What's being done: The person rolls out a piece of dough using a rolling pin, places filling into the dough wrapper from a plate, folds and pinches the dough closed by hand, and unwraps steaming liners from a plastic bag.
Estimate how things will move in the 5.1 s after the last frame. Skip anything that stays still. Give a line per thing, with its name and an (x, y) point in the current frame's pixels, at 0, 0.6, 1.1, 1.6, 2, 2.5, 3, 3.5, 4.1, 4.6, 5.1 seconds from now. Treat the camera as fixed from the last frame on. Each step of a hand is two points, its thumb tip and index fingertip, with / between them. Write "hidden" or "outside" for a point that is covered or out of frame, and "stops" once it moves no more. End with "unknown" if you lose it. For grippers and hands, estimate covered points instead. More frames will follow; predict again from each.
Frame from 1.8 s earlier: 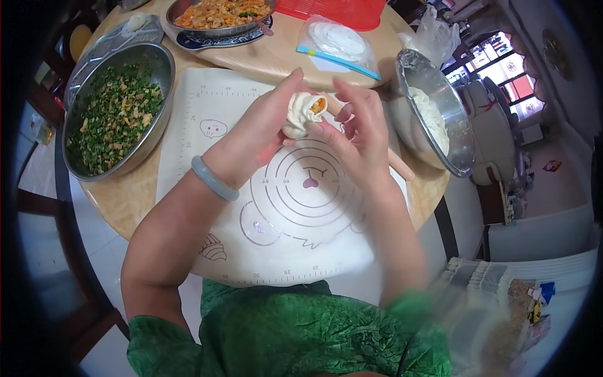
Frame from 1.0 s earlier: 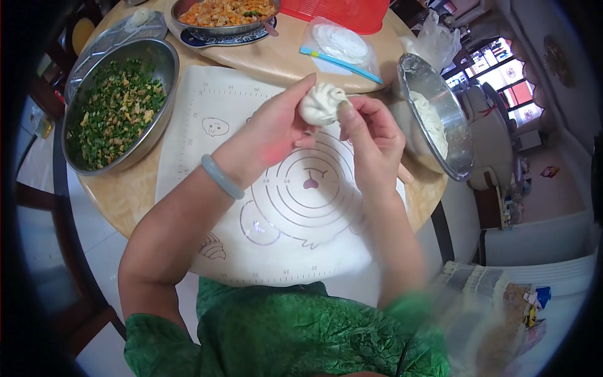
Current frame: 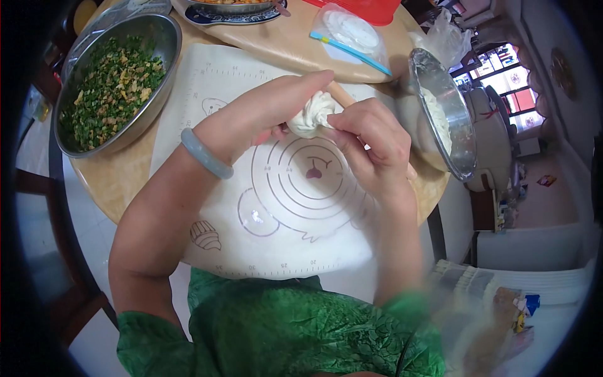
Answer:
white pleated stuffed bun: (314, 114) (313, 107) (308, 85) (314, 100) (307, 105) (314, 122) (321, 140) (318, 133) (320, 97) (333, 103) (336, 97)
left hand: (331, 70)/(333, 102) (316, 65)/(335, 90) (296, 45)/(316, 62) (309, 62)/(327, 76) (311, 68)/(334, 85) (327, 82)/(349, 102) (335, 78)/(360, 115) (329, 75)/(357, 114) (297, 52)/(333, 67) (331, 56)/(352, 71) (329, 57)/(348, 67)
right hand: (332, 134)/(334, 121) (333, 126)/(340, 91) (341, 104)/(342, 91) (331, 116)/(334, 103) (330, 132)/(327, 107) (333, 131)/(333, 121) (332, 154)/(328, 123) (335, 133)/(332, 121) (324, 122)/(345, 83) (355, 113)/(354, 84) (338, 124)/(373, 72)

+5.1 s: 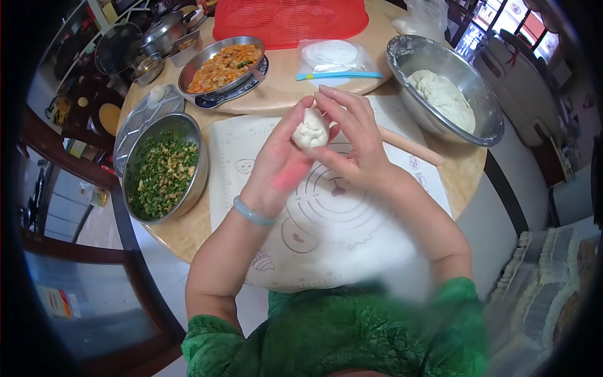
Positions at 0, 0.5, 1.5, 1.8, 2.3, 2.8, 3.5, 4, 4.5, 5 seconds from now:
white pleated stuffed bun: (310, 131) (307, 139) (306, 146) (305, 130) (298, 138) (289, 146) hidden hidden hidden hidden
clear zip bag with blue seal: (334, 59) (334, 59) (334, 59) (334, 59) (334, 59) (334, 59) (328, 59) (326, 54) (323, 50) (314, 51)
left hand: (294, 103)/(315, 100) (290, 106)/(323, 106) (300, 116)/(327, 107) (285, 113)/(311, 102) (279, 117)/(298, 115) (292, 120)/(295, 128) (261, 158)/(250, 144) (336, 99)/(337, 110) (351, 70)/(344, 71) (345, 59)/(341, 63)
right hand: (317, 151)/(320, 102) (312, 160)/(307, 123) (309, 155)/(296, 122) (325, 134)/(321, 94) (339, 108)/(328, 95) (338, 116)/(332, 110) (350, 68)/(347, 66) (351, 57)/(349, 53) (351, 46)/(345, 38) (336, 33)/(336, 29)

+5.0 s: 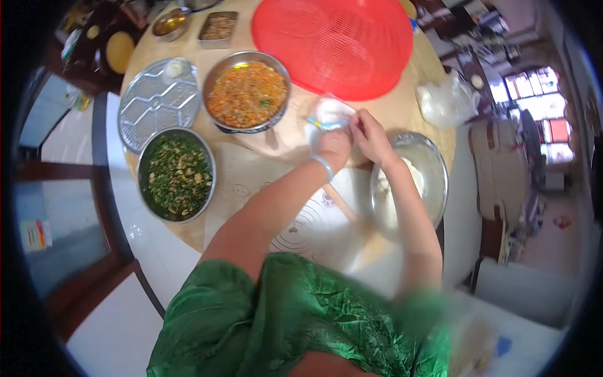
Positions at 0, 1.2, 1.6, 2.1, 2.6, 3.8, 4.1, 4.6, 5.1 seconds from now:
left hand: (348, 140)/(345, 137) (338, 151)/(341, 147) (334, 153)/(337, 148) (327, 166)/(330, 155) (328, 167)/(330, 155) (334, 145)/(339, 150) (336, 147)/(341, 153) (335, 155)/(332, 143) (330, 158)/(328, 147)
right hand: (354, 124)/(356, 122) (356, 135)/(356, 132) (356, 135)/(356, 132) (342, 143)/(339, 137) (346, 143)/(346, 137) (343, 150)/(342, 147) (343, 152)/(344, 146) (354, 130)/(354, 128) (336, 137)/(345, 129)

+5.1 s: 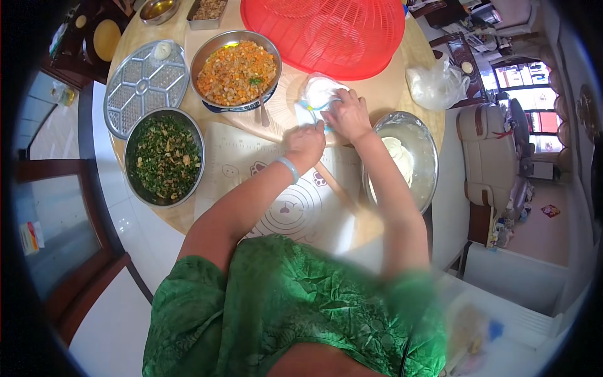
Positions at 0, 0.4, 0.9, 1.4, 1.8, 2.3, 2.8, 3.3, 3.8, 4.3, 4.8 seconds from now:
clear zip bag with blue seal: (321, 96) (323, 96) (322, 95) (325, 95) (327, 94) (363, 83) (340, 102) (332, 99) (340, 92) (320, 104) (322, 109)
left hand: (321, 136)/(319, 125) (320, 135)/(319, 124) (316, 129)/(314, 118) (321, 128)/(324, 115) (319, 115)/(313, 113) (356, 88)/(350, 86) (330, 90)/(328, 85) (329, 81)/(328, 75) (332, 80)/(333, 78) (314, 105)/(315, 101) (314, 113)/(315, 105)
right hand: (327, 114)/(335, 107) (338, 111)/(339, 106) (335, 110)/(338, 99) (342, 104)/(341, 99) (343, 102)/(342, 97) (363, 100)/(359, 92) (332, 126)/(341, 113) (331, 126)/(331, 116) (352, 110)/(354, 104) (338, 107)/(334, 101) (331, 119)/(334, 117)

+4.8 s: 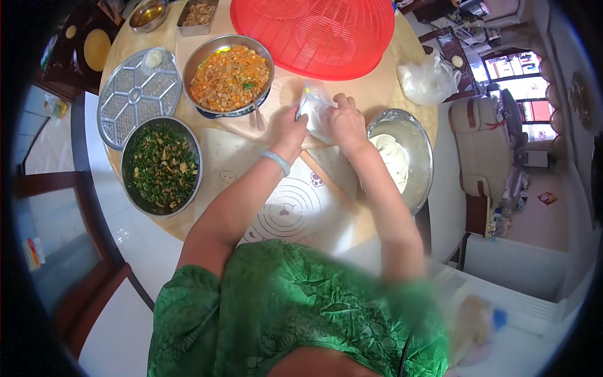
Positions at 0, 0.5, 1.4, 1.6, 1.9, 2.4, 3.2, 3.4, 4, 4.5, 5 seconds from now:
clear zip bag with blue seal: (317, 110) (316, 106) (310, 99) (306, 100) (311, 99) (318, 114) stops
round white steaming liners: hidden hidden hidden (295, 116) (298, 136) (312, 174) (345, 216) (329, 225) (347, 202) (345, 195) (338, 188)
left hand: (309, 115)/(309, 106) (306, 111)/(307, 105) (308, 116)/(304, 120) (304, 114)/(307, 119) (294, 135)/(297, 135) (313, 165)/(316, 163) (338, 213)/(327, 219) (336, 200)/(330, 212) (339, 200)/(341, 197) (337, 195)/(338, 192) (333, 187)/(331, 186)
right hand: (326, 120)/(328, 118) (332, 113)/(332, 110) (319, 126)/(320, 119) (309, 136)/(309, 127) (321, 132)/(321, 122) (332, 157)/(327, 156) (370, 202)/(371, 178) (357, 211)/(374, 181) (352, 209)/(364, 195) (349, 205)/(351, 201) (345, 191)/(348, 191)

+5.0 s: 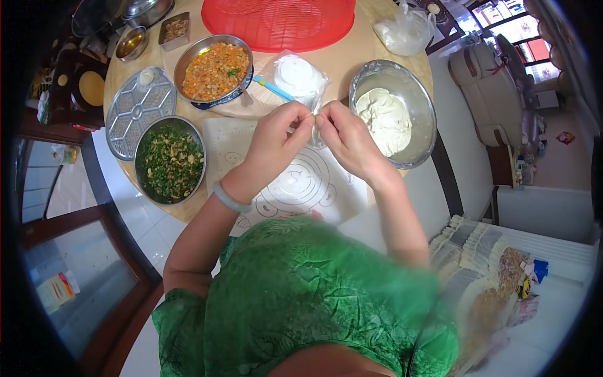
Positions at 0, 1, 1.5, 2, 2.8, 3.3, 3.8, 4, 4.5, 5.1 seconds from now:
round white steaming liners: (316, 123) (306, 93) (314, 88) (329, 92) (315, 94) (315, 94) (316, 95) (317, 93) (307, 95) (307, 104)
left hand: (310, 123)/(309, 123) (285, 87)/(296, 85) (299, 91)/(305, 85) (299, 90)/(307, 96) (285, 83)/(284, 99) (292, 94)/(295, 102) (290, 86)/(299, 103) (283, 84)/(293, 91) (301, 106)/(295, 92) (286, 105)/(291, 97)
right hand: (321, 122)/(326, 123) (324, 93)/(311, 96) (335, 86)/(332, 91) (365, 72)/(350, 70) (337, 80)/(327, 82) (339, 76)/(327, 78) (344, 73)/(331, 74) (347, 73)/(335, 74) (335, 80)/(330, 81) (321, 90)/(315, 92)

